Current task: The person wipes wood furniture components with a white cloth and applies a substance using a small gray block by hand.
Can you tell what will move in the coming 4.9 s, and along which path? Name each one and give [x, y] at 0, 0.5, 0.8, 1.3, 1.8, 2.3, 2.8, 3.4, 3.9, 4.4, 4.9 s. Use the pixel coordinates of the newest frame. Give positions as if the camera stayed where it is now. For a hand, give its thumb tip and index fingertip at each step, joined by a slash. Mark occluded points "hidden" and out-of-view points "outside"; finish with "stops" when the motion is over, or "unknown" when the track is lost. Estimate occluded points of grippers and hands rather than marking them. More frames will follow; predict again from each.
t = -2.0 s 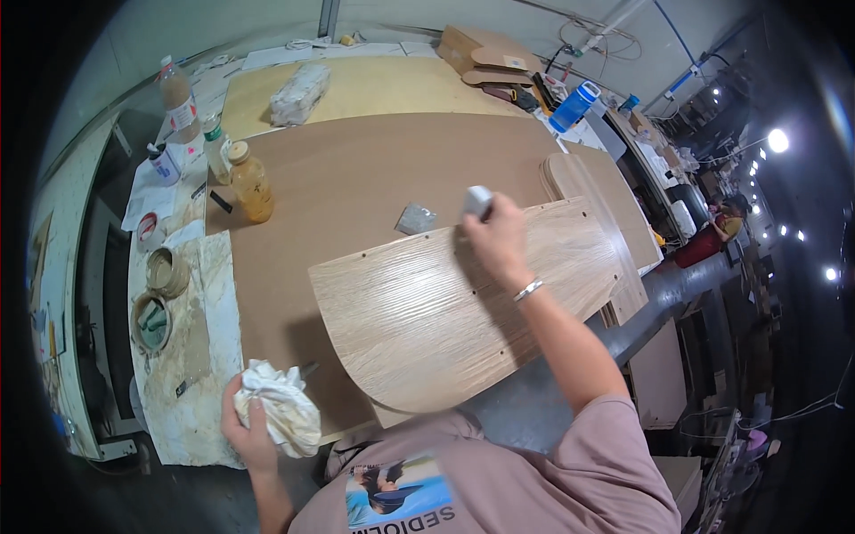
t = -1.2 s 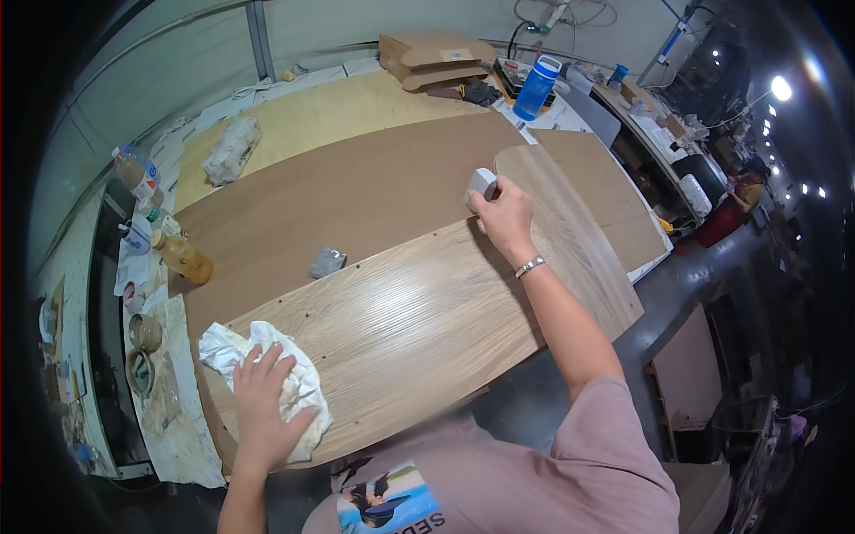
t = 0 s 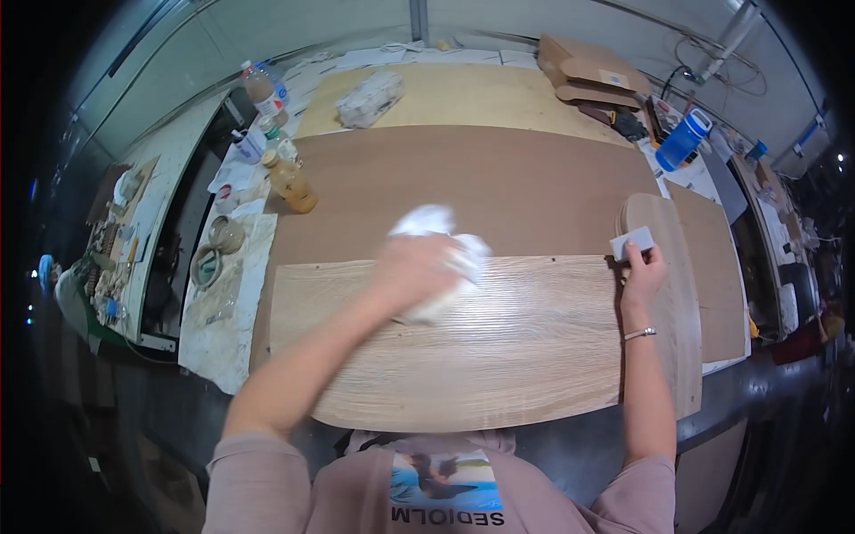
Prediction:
crumpled white cloth: [438, 260] [366, 263] [259, 233] [346, 259] [343, 258] [364, 258] [371, 257] [373, 258] [370, 259] [364, 255] [358, 252]
small light gray block: [632, 243] [629, 242] [635, 245] [547, 238] [654, 238] [623, 237] [668, 246] [658, 253] [661, 278] [675, 404] [617, 417]
wood-grain panel with a rounded corner: [457, 336] [454, 335] [455, 335] [463, 338] [474, 334] [482, 338] [494, 339] [497, 337] [493, 337] [491, 336] [489, 330]
left hand: [448, 275]/[442, 247] [343, 269]/[344, 236] [259, 231]/[252, 211] [342, 282]/[347, 253] [339, 284]/[346, 255] [350, 285]/[362, 256] [356, 286]/[368, 257] [354, 285]/[368, 254] [349, 280]/[363, 252] [347, 273]/[359, 249] [339, 269]/[354, 245]
right hand: [629, 238]/[628, 241] [630, 236]/[628, 242] [636, 241]/[635, 239] [544, 250]/[560, 243] [651, 241]/[656, 248] [619, 244]/[630, 246] [655, 251]/[661, 253] [652, 267]/[656, 252] [656, 294]/[659, 280] [666, 411]/[673, 399] [613, 415]/[628, 405]

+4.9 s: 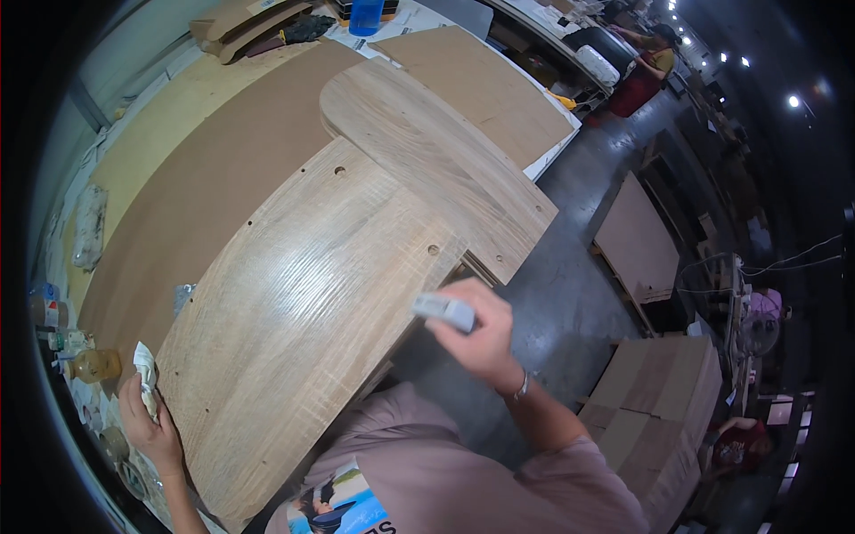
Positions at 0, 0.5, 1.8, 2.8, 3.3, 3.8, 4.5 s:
crumpled white cloth: [146, 375] [145, 374] [142, 446] [171, 393] [171, 394] [173, 390] hidden
small light gray block: [445, 311] [495, 253] [216, 531] [157, 479] [155, 478] [154, 484] [157, 490]
wood-grain panel with a rounded corner: [297, 318] [298, 318] [215, 408] stops
left hand: [150, 399]/[136, 375] [150, 398]/[135, 375] outside/[187, 527] [158, 482]/[148, 476] [158, 481]/[147, 476] [159, 485]/[150, 483] [159, 490]/[155, 491]
right hand: [439, 311]/[445, 291] [479, 262]/[489, 247] [221, 513]/[184, 489] [183, 399]/[157, 371] stops

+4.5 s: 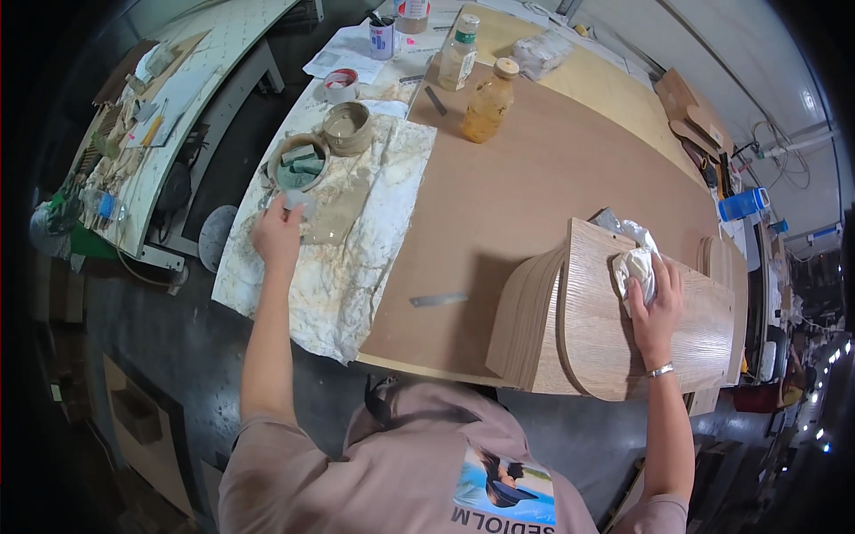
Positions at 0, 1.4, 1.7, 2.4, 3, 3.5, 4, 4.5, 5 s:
crumpled white cloth: hidden [654, 278] [658, 279] [659, 281] [649, 281] [647, 281] [657, 254] [662, 252] [676, 281]
small light gray block: [298, 204] [531, 207] [549, 200] [540, 231] [532, 272] [525, 306] [530, 381] [529, 395] [554, 416]
wood-grain panel with a rounded corner: [659, 320] [653, 332] [652, 331] [648, 331] [642, 330] [641, 328] [633, 319] [635, 319] [628, 323]
left hand: [304, 209]/[293, 200] [528, 219]/[526, 197] [545, 209]/[544, 187] [537, 246]/[540, 218] [523, 290]/[529, 258] [512, 326]/[522, 294] [523, 379]/[525, 352] [530, 405]/[522, 383] [568, 422]/[559, 415]

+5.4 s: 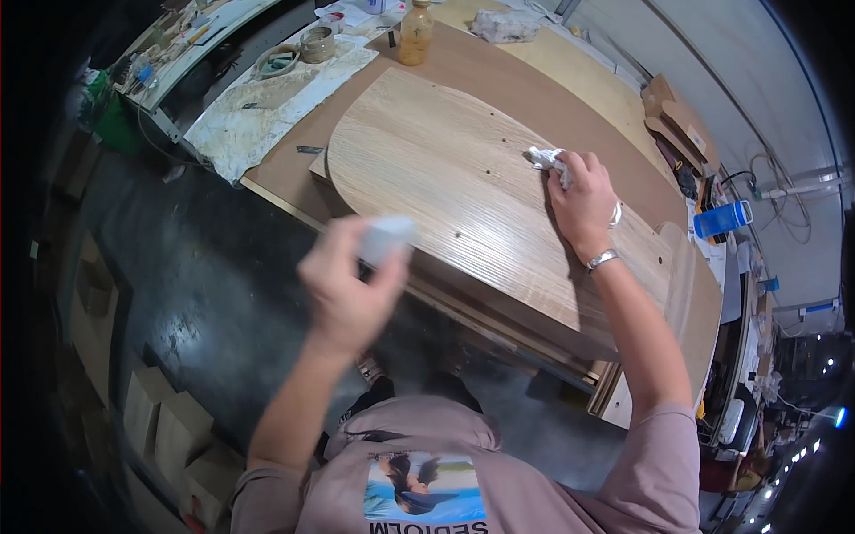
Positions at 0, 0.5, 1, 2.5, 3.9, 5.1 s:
crumpled white cloth: [560, 170] [554, 172] [556, 177] [610, 213] [636, 242] [593, 285]
small light gray block: [383, 239] [354, 233] [267, 179] [597, 359] [685, 233] [658, 214]
wood-grain panel with a rounded corner: [481, 194] [486, 210] [491, 211] [528, 239] [577, 259] [525, 232]
left hand: [392, 252]/[373, 228] [374, 241]/[353, 229] [276, 181]/[259, 171] [588, 365]/[600, 348] [620, 258]/[636, 230] [564, 340]/[592, 318]
right hand: [552, 173]/[559, 159] [541, 171]/[549, 163] [544, 172]/[552, 166] [610, 215]/[613, 204] [684, 241]/[688, 228] [657, 223]/[660, 211]

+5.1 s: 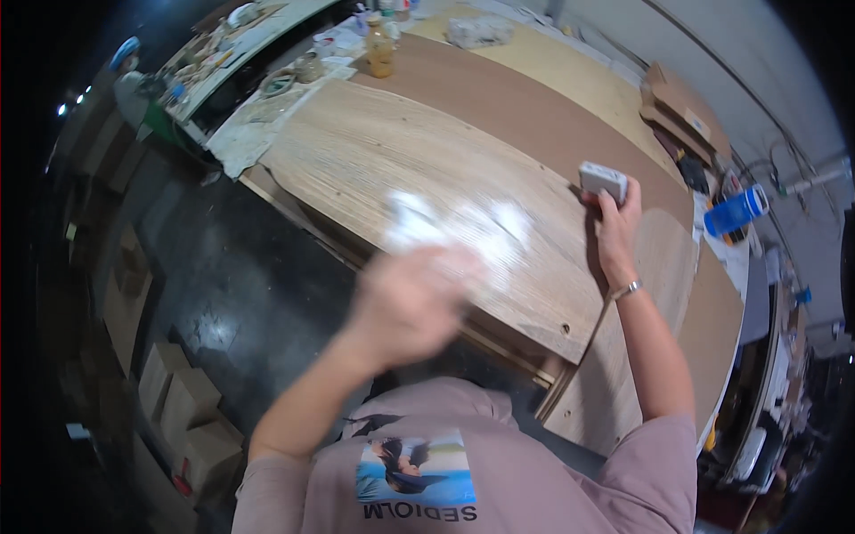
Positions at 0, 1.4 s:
crumpled white cloth: [461, 240] [302, 132]
small light gray block: [603, 182] [460, 87]
wood-grain panel with a rounded corner: [441, 207] [420, 175]
left hand: [431, 298]/[456, 274] [284, 143]/[295, 127]
right hand: [602, 192]/[606, 178] [456, 91]/[470, 86]

